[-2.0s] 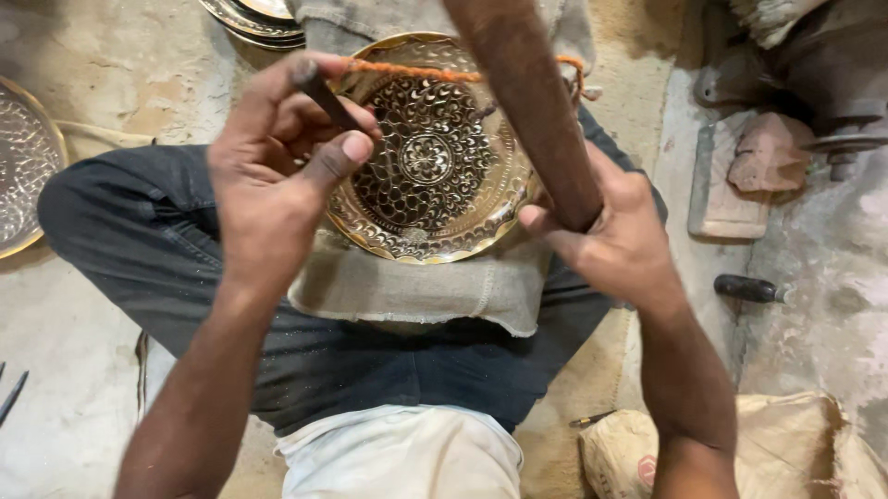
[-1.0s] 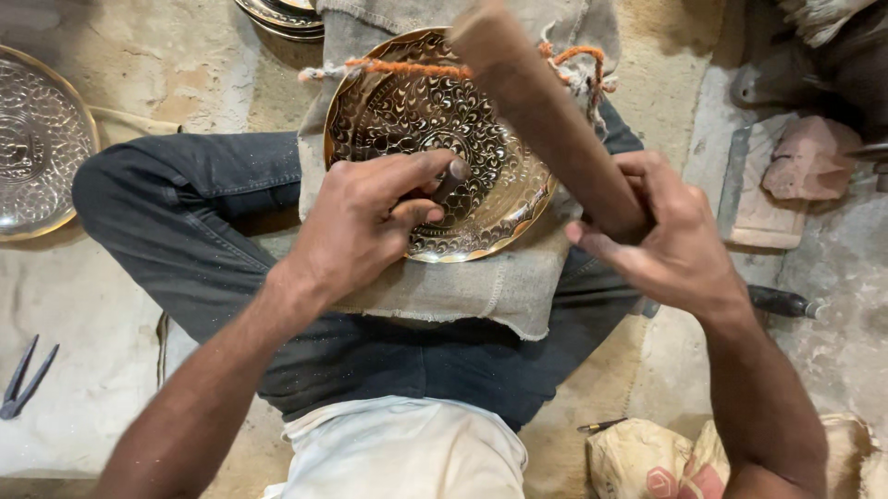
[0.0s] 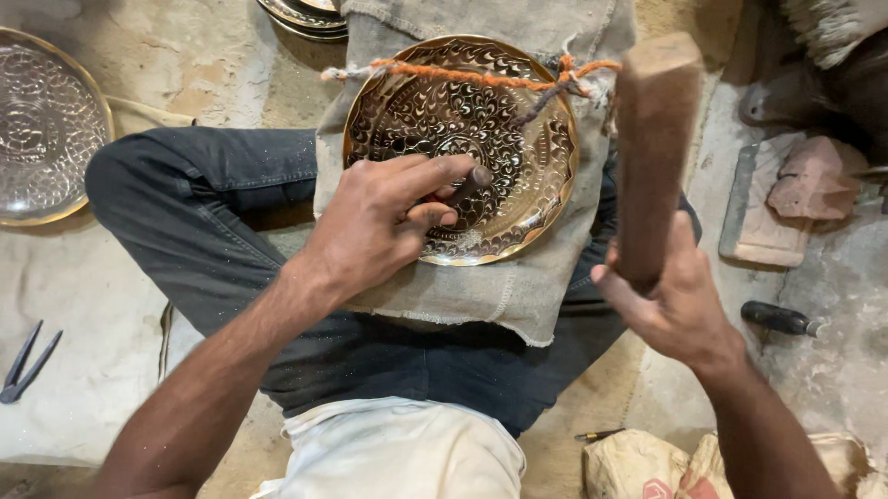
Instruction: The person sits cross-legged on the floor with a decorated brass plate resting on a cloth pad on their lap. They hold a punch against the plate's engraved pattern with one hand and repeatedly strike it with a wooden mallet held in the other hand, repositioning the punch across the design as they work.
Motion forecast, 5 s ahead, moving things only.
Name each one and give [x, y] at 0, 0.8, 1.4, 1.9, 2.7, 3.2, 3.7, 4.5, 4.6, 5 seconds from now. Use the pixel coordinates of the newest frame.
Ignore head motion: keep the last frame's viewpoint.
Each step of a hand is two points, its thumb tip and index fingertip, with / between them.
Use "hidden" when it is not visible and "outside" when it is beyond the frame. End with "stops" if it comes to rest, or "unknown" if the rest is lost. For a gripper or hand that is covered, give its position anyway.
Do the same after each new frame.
dark metal punch: [465, 187] [468, 187] [460, 179] [466, 179] [466, 184] [459, 184] [466, 180] [454, 163] [456, 164] [440, 156]
wooden mallet stick: [649, 164] [603, 189] [565, 198] [662, 202] [591, 229] [560, 242] [649, 229] [621, 166] [608, 202] [675, 192]
left hand: [453, 213]/[473, 160] [451, 210]/[475, 168] [447, 195]/[465, 151] [447, 197]/[476, 152] [438, 197]/[471, 154] [418, 189]/[473, 156] [415, 185]/[474, 154] [434, 185]/[454, 140] [440, 188]/[457, 144] [437, 174]/[449, 143]
right hand: [603, 276]/[630, 228] [588, 277]/[618, 233] [600, 281]/[627, 238] [599, 320]/[615, 276] [577, 336]/[597, 296] [571, 338]/[602, 306] [574, 328]/[594, 296] [615, 298]/[628, 273] [610, 301]/[621, 288] [615, 286]/[636, 256]

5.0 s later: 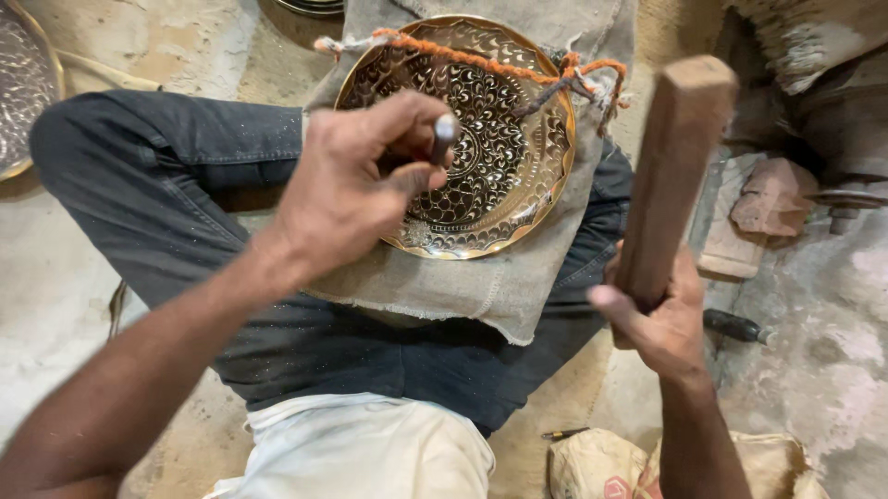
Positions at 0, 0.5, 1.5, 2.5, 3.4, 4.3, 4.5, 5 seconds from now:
dark metal punch: [441, 143] [432, 154] [437, 157] [428, 149] [463, 145] [453, 149] [451, 149] [460, 142]
wooden mallet stick: [666, 198] [555, 129] [550, 106] [581, 94] [711, 130] [526, 126] [525, 125] [615, 125]
left hand: [437, 162]/[453, 130] [433, 173]/[440, 123] [432, 180]/[445, 148] [428, 171]/[438, 134] [445, 164]/[468, 119] [429, 162]/[464, 117] [416, 162]/[462, 117] [409, 159]/[467, 114]
right hand: [603, 288]/[623, 260] [622, 178]/[654, 126] [651, 190]/[651, 117] [655, 175]/[670, 108] [629, 187]/[680, 130] [585, 208]/[607, 153] [586, 210]/[606, 153] [571, 202]/[610, 157]

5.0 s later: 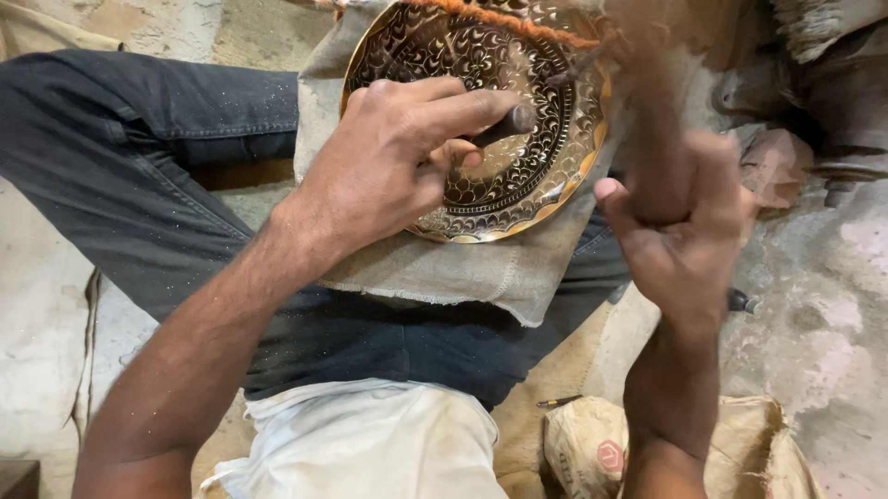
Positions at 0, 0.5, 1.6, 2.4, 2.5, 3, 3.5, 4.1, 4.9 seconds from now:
dark metal punch: [499, 129] [502, 124] [522, 143] [517, 151] [515, 151] [516, 151] [516, 147] [553, 155] [525, 136]
wooden mallet stick: [655, 111] [775, 122] [699, 185] [748, 211] [609, 196] [747, 200] [608, 192] [802, 229] [724, 90]
left hand: [443, 145]/[509, 100] [458, 141]/[514, 90] [477, 146]/[538, 111] [476, 153]/[534, 120] [481, 164]/[538, 125] [490, 173]/[536, 126] [482, 150]/[541, 116] [486, 163]/[571, 129] [501, 151]/[537, 109]
right hand: [602, 188]/[648, 144] [621, 189]/[665, 148] [618, 301]/[620, 271] [601, 298]/[631, 256] [588, 300]/[617, 265] [608, 303]/[632, 265] [616, 303]/[633, 285] [661, 234]/[713, 219] [644, 186]/[721, 124]

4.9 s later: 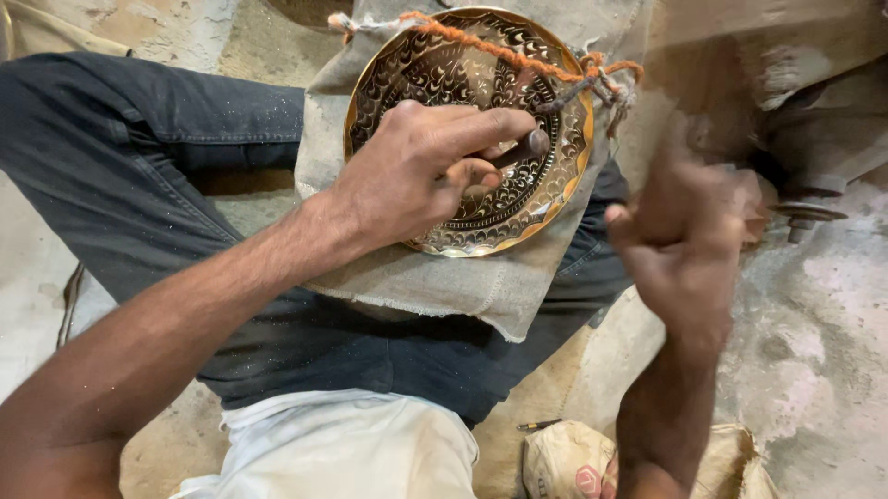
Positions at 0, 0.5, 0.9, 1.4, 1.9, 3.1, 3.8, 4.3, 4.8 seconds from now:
dark metal punch: [516, 152] [514, 154] [515, 156] [521, 154] [547, 209] [543, 223] [546, 225] [552, 218] [528, 194]
wooden mallet stick: [687, 125] [606, 132] [587, 135] [694, 128] [610, 316] [564, 324] [597, 353] [567, 326] [604, 332]
left hand: [494, 165]/[528, 130] [496, 170]/[532, 127] [497, 172]/[536, 128] [500, 173]/[535, 130] [520, 198]/[567, 201] [512, 218]/[567, 225] [520, 214]/[575, 226] [523, 205]/[568, 213] [531, 163]/[599, 163]
right hand: [619, 204]/[684, 153] [599, 211]/[648, 156] [593, 218]/[645, 173] [588, 221]/[644, 184] [543, 369]/[562, 320] [501, 374]/[517, 355] [514, 384]/[534, 358] [515, 379]/[529, 358] [531, 370]/[549, 346]

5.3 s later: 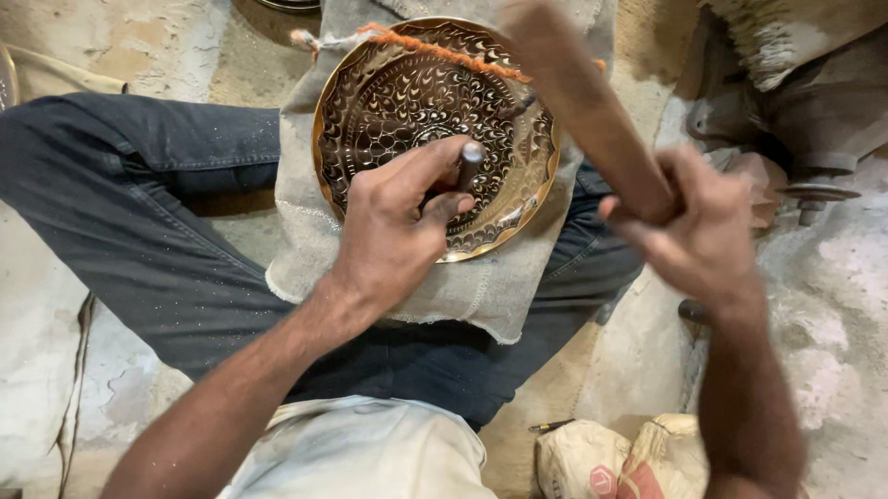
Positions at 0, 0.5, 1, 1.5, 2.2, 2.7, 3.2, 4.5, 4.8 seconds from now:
wooden mallet stick: [590, 111] [527, 133] [515, 122] [566, 85] [615, 107] [605, 111] [655, 136] [537, 143] [636, 138]
left hand: [462, 194]/[474, 139] [459, 197]/[462, 157] [451, 182]/[467, 137] [450, 187]/[464, 146] [448, 181]/[480, 138] [456, 200]/[478, 152] [456, 203]/[482, 158] [459, 188]/[480, 142] [457, 193]/[477, 144]
right hand: [606, 200]/[641, 164] [634, 174]/[635, 134] [629, 165]/[635, 115] [630, 165]/[634, 132] [612, 183]/[633, 145] [602, 205]/[648, 128] [606, 216]/[616, 172] [613, 215]/[622, 169] [606, 206]/[632, 170]

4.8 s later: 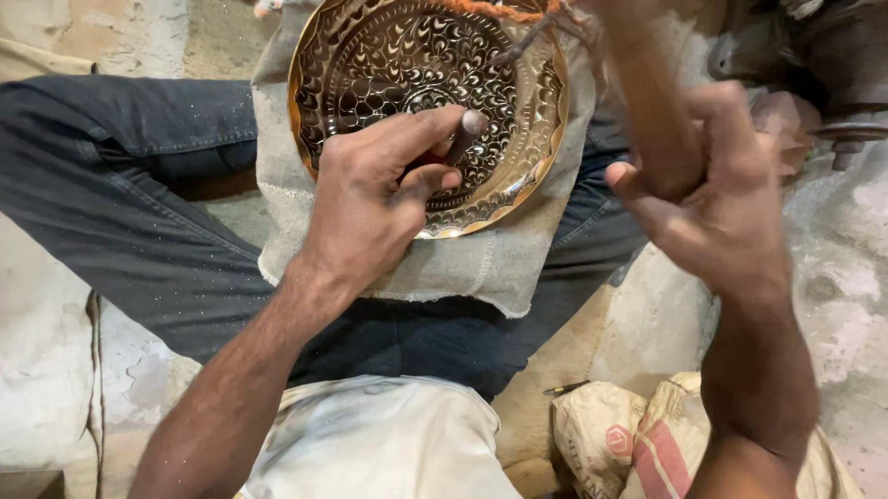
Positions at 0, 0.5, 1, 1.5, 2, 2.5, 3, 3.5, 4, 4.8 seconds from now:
dark metal punch: [463, 140] [465, 140] [456, 156] [474, 172] [476, 171] [477, 171] [470, 176] [474, 176] [476, 205] [463, 190]
wooden mallet stick: [649, 90] [599, 102] [527, 127] [609, 187] [560, 197] [661, 180] [557, 208] [653, 208] [547, 268] [616, 294]
left hand: [446, 168]/[464, 112] [437, 164]/[464, 131] [445, 165]/[458, 144] [453, 193]/[492, 139] [442, 181]/[487, 139] [438, 175]/[493, 139] [432, 175]/[490, 139] [421, 179]/[487, 147] [423, 194]/[500, 173] [426, 198]/[484, 167]
right hand: [615, 171]/[644, 129] [603, 186]/[636, 125] [595, 233]/[614, 161] [589, 296]/[596, 251] [583, 299]/[601, 253] [591, 313]/[603, 267] [575, 323]/[589, 281] [564, 323]/[581, 287] [527, 345]/[544, 310] [531, 357]/[535, 322]

